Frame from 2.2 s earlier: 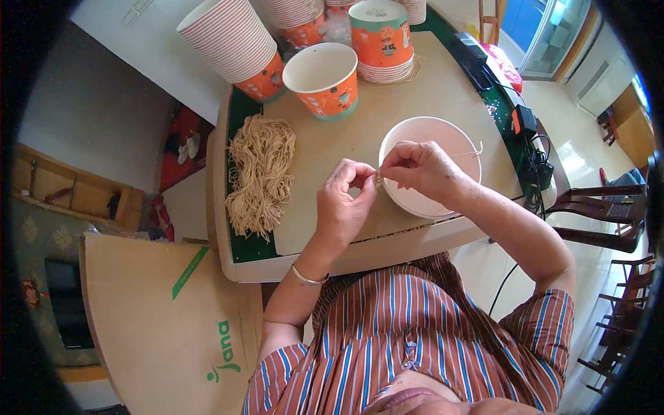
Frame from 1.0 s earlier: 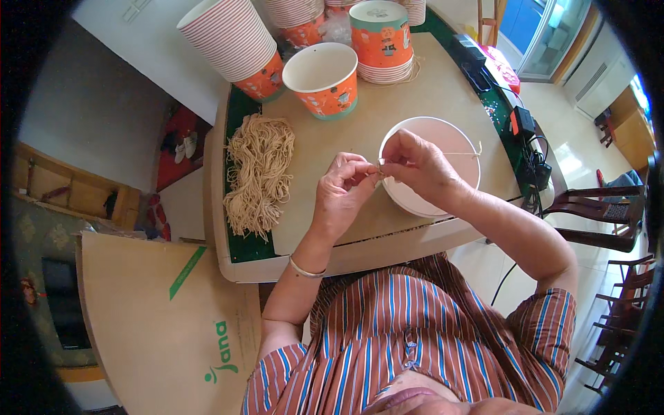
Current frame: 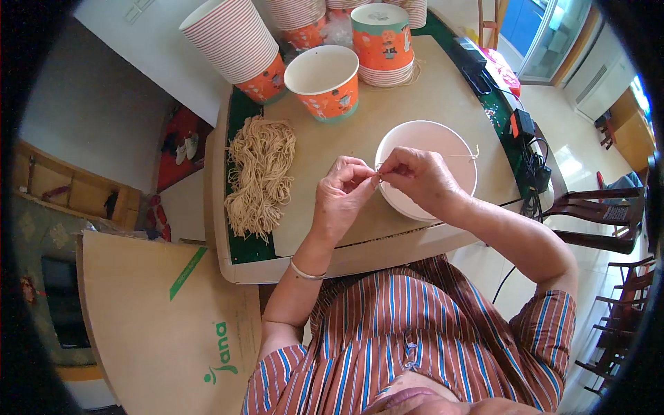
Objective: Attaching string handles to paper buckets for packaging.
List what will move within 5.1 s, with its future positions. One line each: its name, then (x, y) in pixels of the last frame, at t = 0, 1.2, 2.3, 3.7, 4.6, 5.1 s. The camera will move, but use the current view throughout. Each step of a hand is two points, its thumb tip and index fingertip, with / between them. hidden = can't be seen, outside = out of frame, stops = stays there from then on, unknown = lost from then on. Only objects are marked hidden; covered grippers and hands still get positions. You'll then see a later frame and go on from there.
beige string handle: (413, 165) (405, 171) (404, 171) (394, 172) (389, 175) (390, 176)
left hand: (376, 180)/(375, 176) (373, 179)/(371, 175) (367, 185)/(370, 173) (355, 179)/(357, 181) (354, 186)/(352, 180) (359, 187)/(365, 177)
right hand: (386, 177)/(386, 171) (382, 173)/(380, 181) (380, 172)/(380, 178) (368, 191)/(362, 176) (368, 186)/(369, 187) (368, 187)/(369, 188)

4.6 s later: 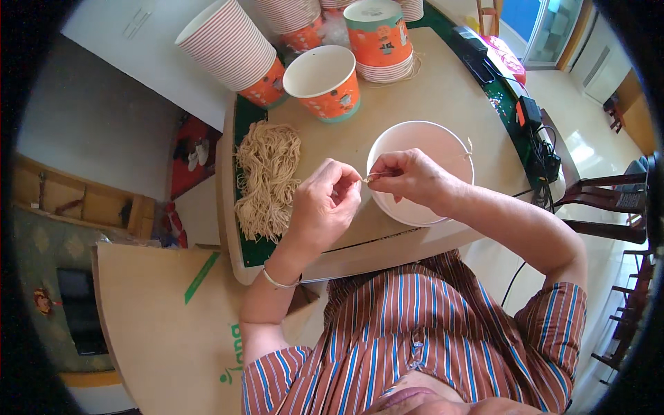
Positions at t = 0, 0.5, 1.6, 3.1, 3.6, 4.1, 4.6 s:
beige string handle: (392, 173) (393, 174) (392, 176) (388, 177) (387, 178) (379, 183) (381, 181)
left hand: (357, 186)/(354, 180) (362, 187)/(366, 176) (356, 184)/(355, 181) (356, 198)/(357, 179) (356, 196)/(355, 193) (337, 180)/(341, 182) (350, 200)/(354, 184)

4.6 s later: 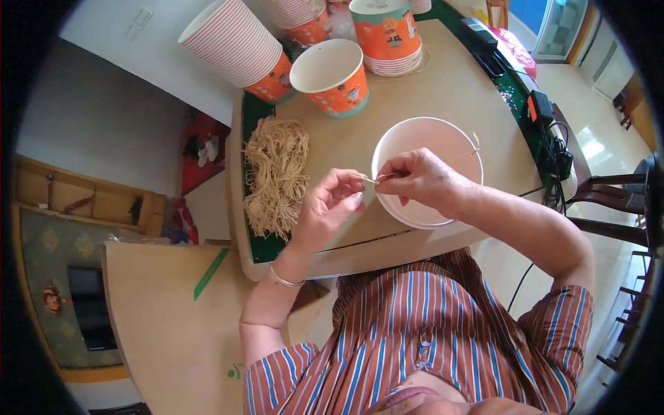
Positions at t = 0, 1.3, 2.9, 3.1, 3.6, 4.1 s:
left hand: (358, 197)/(362, 181) (376, 191)/(373, 173) (377, 189)/(372, 182) stops
right hand: (379, 188)/(378, 188) (380, 180)/(382, 181) (376, 181)/(385, 185) (375, 192)/(388, 189) (379, 187)/(391, 188) (383, 193)/(390, 199)

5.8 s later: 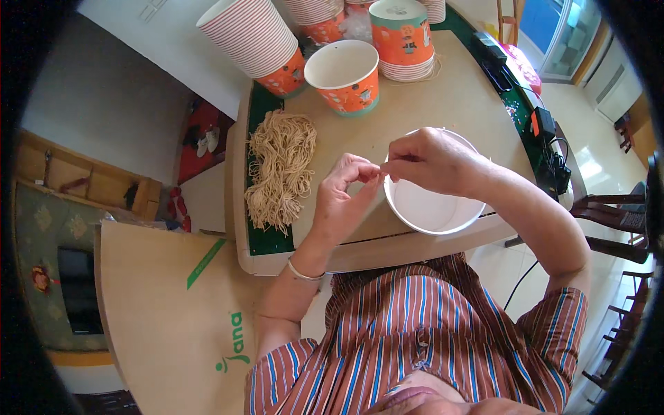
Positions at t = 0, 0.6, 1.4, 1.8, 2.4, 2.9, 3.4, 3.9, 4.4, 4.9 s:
orange Halloween paper bucket with white interior: (436, 189) (438, 191) (432, 192) (432, 191) (428, 180) (429, 175) (433, 176) (428, 170) (424, 163) (425, 161)
beige string handle: (390, 166) (391, 168) (384, 166) (386, 166) (393, 160) (426, 165) (444, 219) (435, 220) (432, 211) hidden
left hand: (382, 181)/(381, 175) (379, 186)/(383, 176) (356, 171)/(357, 160) (379, 178)/(376, 174) (380, 182)/(377, 177) (379, 185)/(376, 180) (378, 195)/(379, 190) (375, 206)/(380, 196) (368, 208)/(375, 198) (380, 176)/(373, 184)
right hand: (388, 171)/(396, 175) (397, 164)/(405, 167) (387, 165)/(399, 166) (390, 169)/(398, 166) (399, 158)/(407, 154) (441, 168)/(449, 161) (467, 236)/(473, 229) (466, 236)/(457, 219) (486, 186)/(483, 179) (461, 140)/(468, 137)

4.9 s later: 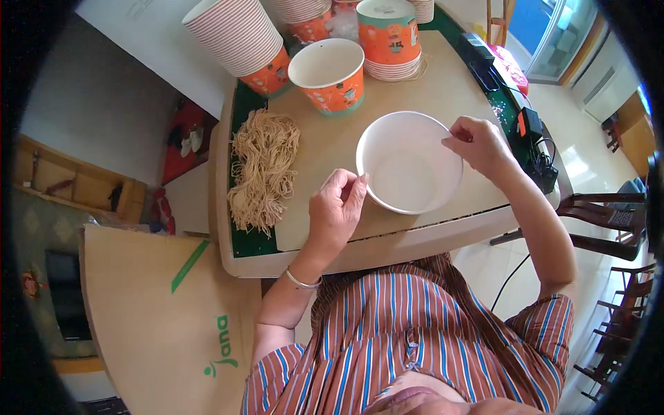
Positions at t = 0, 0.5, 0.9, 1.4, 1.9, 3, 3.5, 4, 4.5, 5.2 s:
orange Halloween paper bucket with white interior: (410, 163) (417, 164) (423, 141) (423, 145) (426, 127) (422, 129) (415, 152) stops
left hand: (364, 178)/(357, 186) (370, 176)/(357, 188) (371, 152)/(360, 161) (372, 156)/(360, 163) (369, 129)/(360, 142) (369, 124)/(362, 140) (367, 144)/(360, 162) stops
right hand: (447, 141)/(454, 139) (459, 152)/(465, 153) (469, 130)/(476, 132) (468, 135)/(477, 137) (474, 112)/(479, 112) (468, 113)/(471, 119) (455, 140)/(456, 149) stops

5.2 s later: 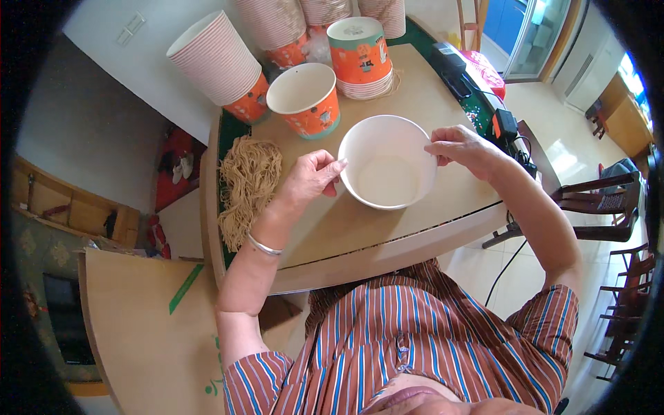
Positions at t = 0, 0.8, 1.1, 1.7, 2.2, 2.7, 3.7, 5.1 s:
orange Halloween paper bucket with white interior: (387, 162) (388, 162) (387, 156) (380, 125) (369, 71) (373, 65) (390, 115) (398, 167)
left hand: (344, 161)/(339, 177) (342, 165)/(338, 177) (341, 156)/(338, 153) (331, 135)/(326, 133) (316, 127)/(308, 121) (315, 120)/(302, 118) (348, 159)/(347, 167) (333, 151)/(336, 150)
right hand: (424, 149)/(425, 154) (426, 147)/(427, 154) (425, 142)/(428, 149) (431, 126)/(442, 126) (436, 127)/(442, 124) (441, 106)/(449, 105) (442, 113)/(453, 114) (418, 141)/(414, 145)

